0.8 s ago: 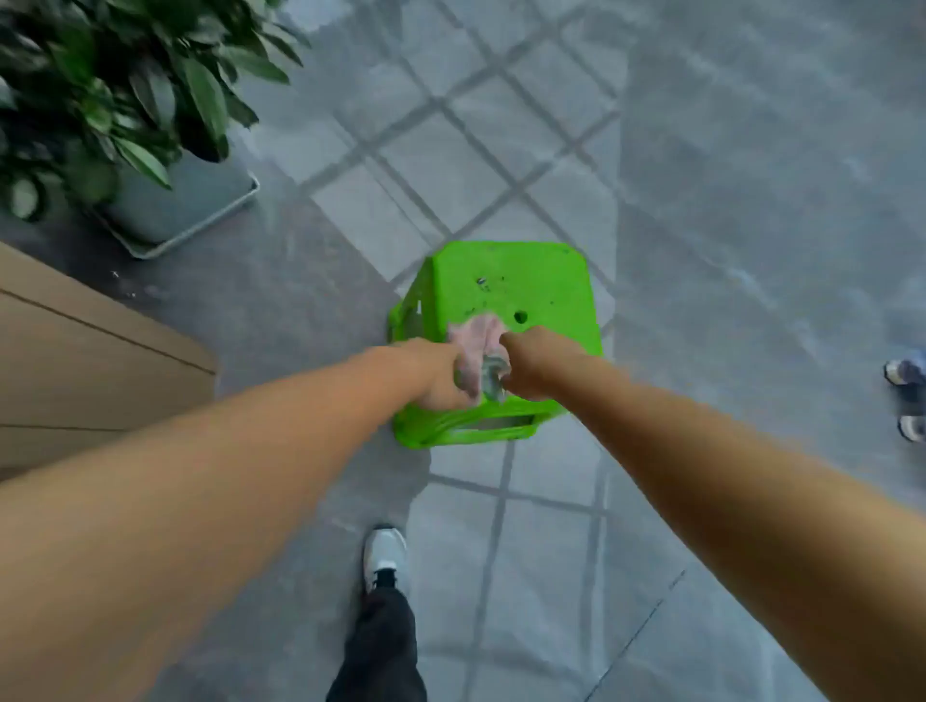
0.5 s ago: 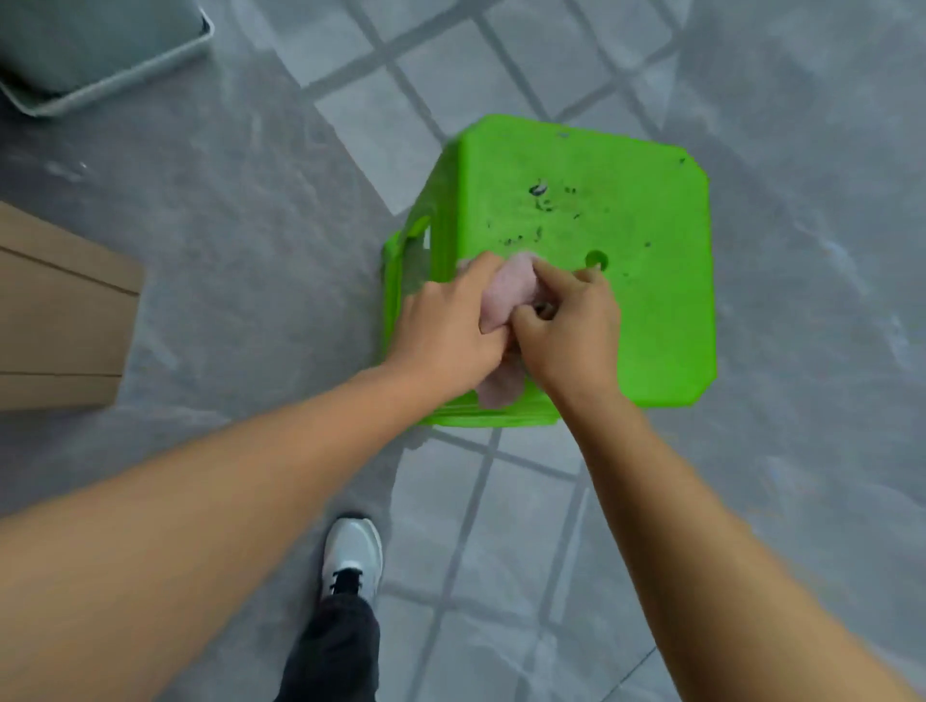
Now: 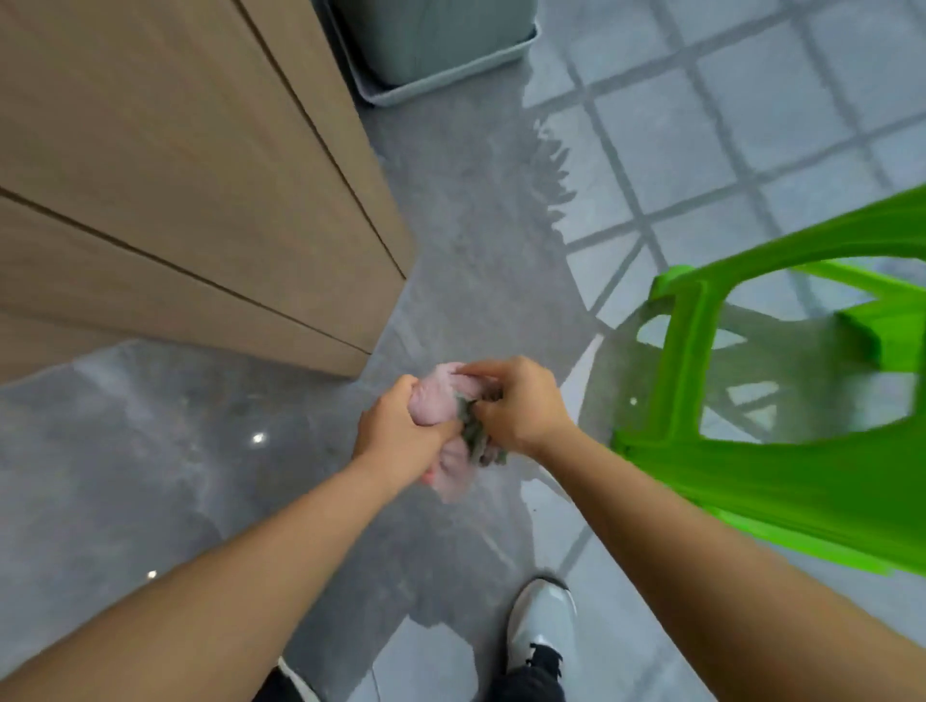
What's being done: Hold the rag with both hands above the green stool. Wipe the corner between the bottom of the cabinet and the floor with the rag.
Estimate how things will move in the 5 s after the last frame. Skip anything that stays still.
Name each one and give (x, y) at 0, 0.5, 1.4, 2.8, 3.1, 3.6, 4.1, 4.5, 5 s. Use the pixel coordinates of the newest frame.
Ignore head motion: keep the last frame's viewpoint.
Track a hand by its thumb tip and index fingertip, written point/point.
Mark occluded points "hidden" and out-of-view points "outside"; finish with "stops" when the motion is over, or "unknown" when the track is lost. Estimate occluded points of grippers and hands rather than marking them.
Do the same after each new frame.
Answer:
pink rag: (453, 424) (393, 332) (382, 371) (408, 326) (364, 413) (200, 350) (373, 417) (224, 355) (307, 402)
left hand: (462, 424)/(434, 413) (373, 419)/(334, 401) (374, 424)/(332, 409) (368, 425)/(320, 407) (358, 456)/(304, 427) (314, 476)/(271, 466) stops
right hand: (493, 408)/(459, 381) (371, 370)/(393, 312) (377, 400)/(383, 363) (403, 363)/(396, 321) (372, 464)/(351, 426) (199, 380)/(180, 353) (378, 459)/(355, 428) (228, 386)/(209, 362) (309, 438)/(285, 411)

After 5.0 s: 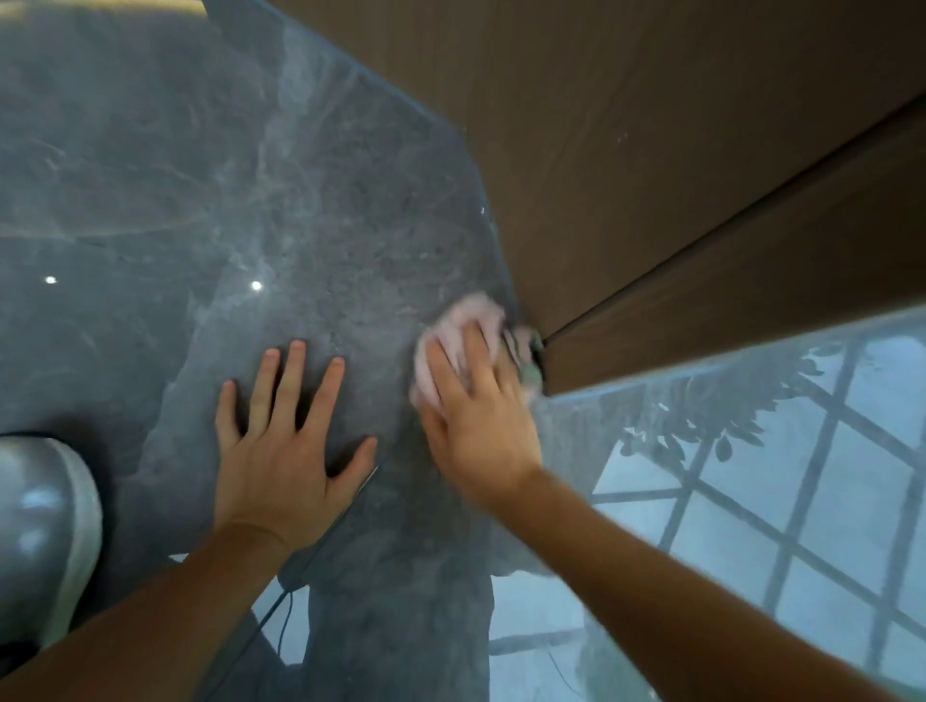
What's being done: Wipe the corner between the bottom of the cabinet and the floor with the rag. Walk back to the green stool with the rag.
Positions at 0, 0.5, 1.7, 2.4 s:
pink rag: (470, 352) (464, 424) (804, 498) hidden
left hand: (367, 440)/(333, 362) (363, 439)/(330, 363) (583, 485)/(576, 475) unknown
right hand: (422, 392)/(432, 330) (455, 486)/(432, 433) (735, 493)/(782, 456) unknown

